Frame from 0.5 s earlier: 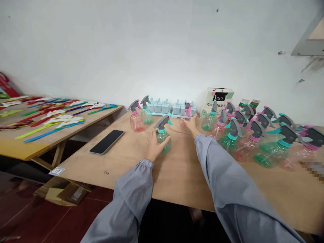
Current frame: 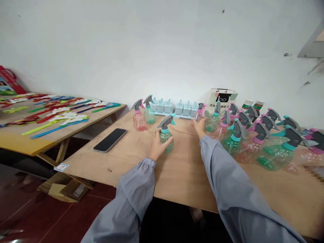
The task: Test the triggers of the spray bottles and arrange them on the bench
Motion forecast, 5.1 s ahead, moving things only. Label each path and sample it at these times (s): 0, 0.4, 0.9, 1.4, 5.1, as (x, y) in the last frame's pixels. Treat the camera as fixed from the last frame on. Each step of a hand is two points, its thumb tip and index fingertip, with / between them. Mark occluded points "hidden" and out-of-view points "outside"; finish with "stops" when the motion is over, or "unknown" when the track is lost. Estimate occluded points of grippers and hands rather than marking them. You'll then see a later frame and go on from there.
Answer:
green spray bottle with grey and teal trigger: (166, 136) (167, 136) (178, 140) (185, 139) (202, 126)
pink spray bottle with grey and pink trigger: (139, 118) (139, 118) (139, 118) hidden (170, 134)
left hand: (171, 137)/(164, 131) (167, 136)/(164, 129) (156, 126)/(149, 121) unknown
right hand: (193, 119)/(205, 116) (184, 126)/(191, 119) (175, 126)/(173, 119) (184, 123)/(178, 118) (168, 132)/(179, 116)

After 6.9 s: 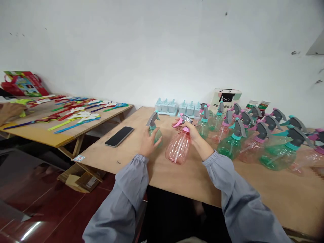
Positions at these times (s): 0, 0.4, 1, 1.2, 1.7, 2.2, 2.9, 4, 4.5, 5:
pink spray bottle with grey and pink trigger: (179, 142) (181, 143) (181, 146) (182, 145) (177, 142) (195, 142) (207, 141) (203, 141) stops
green spray bottle with grey and teal trigger: (154, 131) (154, 132) (155, 132) (155, 132) (154, 132) (155, 133) (158, 135) (166, 146) stops
left hand: (161, 137)/(159, 128) (161, 137)/(158, 128) (161, 137)/(159, 128) (161, 137)/(159, 128) (161, 137)/(159, 128) (162, 137)/(160, 128) (159, 140)/(151, 129) (157, 129)/(161, 128) (160, 132)/(163, 131) (160, 130)/(164, 127)
right hand: (180, 125)/(177, 122) (183, 126)/(181, 124) (183, 126)/(181, 125) (182, 127)/(180, 125) (181, 125)/(179, 125) (192, 127)/(193, 126) (203, 136)/(205, 134) (200, 138)/(203, 136) stops

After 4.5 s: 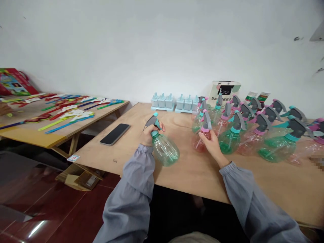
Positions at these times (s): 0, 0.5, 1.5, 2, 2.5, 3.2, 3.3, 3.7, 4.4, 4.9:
green spray bottle with grey and teal trigger: (199, 119) (199, 119) (199, 119) (199, 119) (199, 119) (199, 119) (199, 119) (199, 119) (198, 128) (199, 132)
pink spray bottle with grey and pink trigger: (202, 136) (201, 136) (202, 136) (198, 137) (196, 138) (188, 140) (187, 141) (181, 143) (173, 142) (175, 140)
green spray bottle with grey and teal trigger: (163, 144) (163, 142) (150, 130) (149, 118) (149, 107) stops
left hand: (156, 128)/(159, 127) (156, 126)/(160, 123) (154, 134)/(145, 126) unknown
right hand: (199, 133)/(201, 131) (199, 133)/(201, 131) (198, 134)/(200, 131) (192, 141)/(198, 133) (189, 144)/(197, 133) (179, 155)/(187, 135) (177, 157)/(186, 136) (195, 128)/(205, 121) (191, 136)/(202, 126) (193, 143)/(202, 131)

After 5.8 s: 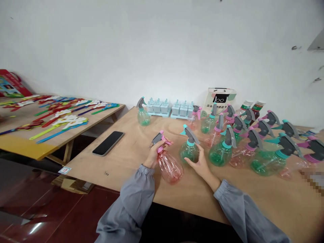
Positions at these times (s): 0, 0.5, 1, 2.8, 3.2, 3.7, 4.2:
green spray bottle with grey and teal trigger: (190, 148) (190, 150) (190, 150) (187, 148) (178, 151) (161, 156) (157, 160)
pink spray bottle with grey and pink trigger: (169, 161) (168, 161) (168, 159) (133, 122) stops
pink spray bottle with grey and pink trigger: (194, 119) (194, 119) (194, 119) (194, 119) (194, 119) (194, 118) (189, 132)
left hand: (165, 139)/(166, 141) (166, 140)/(168, 142) (164, 139)/(167, 140) (157, 132)/(148, 122) (183, 140)/(176, 130) (163, 141)/(165, 138) (160, 143)/(165, 137)
right hand: (185, 157)/(194, 144) (186, 157)/(195, 143) (186, 157)/(195, 144) (182, 158)/(193, 145) (173, 163)/(184, 148) (187, 118)/(201, 117) (181, 137)/(192, 130)

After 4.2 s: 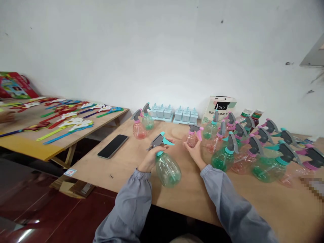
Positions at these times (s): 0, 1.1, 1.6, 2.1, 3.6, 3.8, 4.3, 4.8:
green spray bottle with grey and teal trigger: (167, 163) (171, 164) (175, 160) (161, 153) (126, 138) (125, 139) (129, 136) (130, 137)
pink spray bottle with grey and pink trigger: (192, 138) (196, 154) (196, 154) (195, 153) (194, 154) (193, 154) (192, 154) (190, 164)
left hand: (166, 147)/(171, 142) (172, 146)/(175, 146) (173, 144)/(175, 143) (162, 139)/(163, 134) unknown
right hand: (185, 142)/(195, 136) (188, 158)/(198, 146) (188, 158)/(198, 146) (188, 159)/(197, 145) (187, 161)/(193, 146) (187, 162)/(193, 147) (187, 162)/(193, 149) (196, 164)/(181, 159)

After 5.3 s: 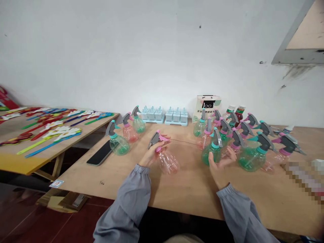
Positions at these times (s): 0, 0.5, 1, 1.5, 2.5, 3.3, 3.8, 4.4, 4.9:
pink spray bottle with grey and pink trigger: (166, 156) (160, 162) (165, 160) (167, 162) (158, 160) (101, 158) stops
green spray bottle with grey and teal trigger: (212, 151) (190, 146) (187, 144) (187, 145) (187, 144) (187, 144) (187, 145) (177, 153) hidden
left hand: (165, 142)/(165, 136) (160, 143)/(165, 139) (166, 142)/(167, 140) (170, 138)/(170, 143) (167, 144)/(166, 139) (101, 142)/(89, 139) unknown
right hand: (209, 154)/(223, 147) (186, 153)/(195, 141) (183, 150)/(191, 140) (183, 151)/(191, 140) (183, 151)/(191, 140) (183, 151)/(192, 140) (182, 151)/(191, 140) (180, 157)/(185, 144) (200, 136)/(210, 130)

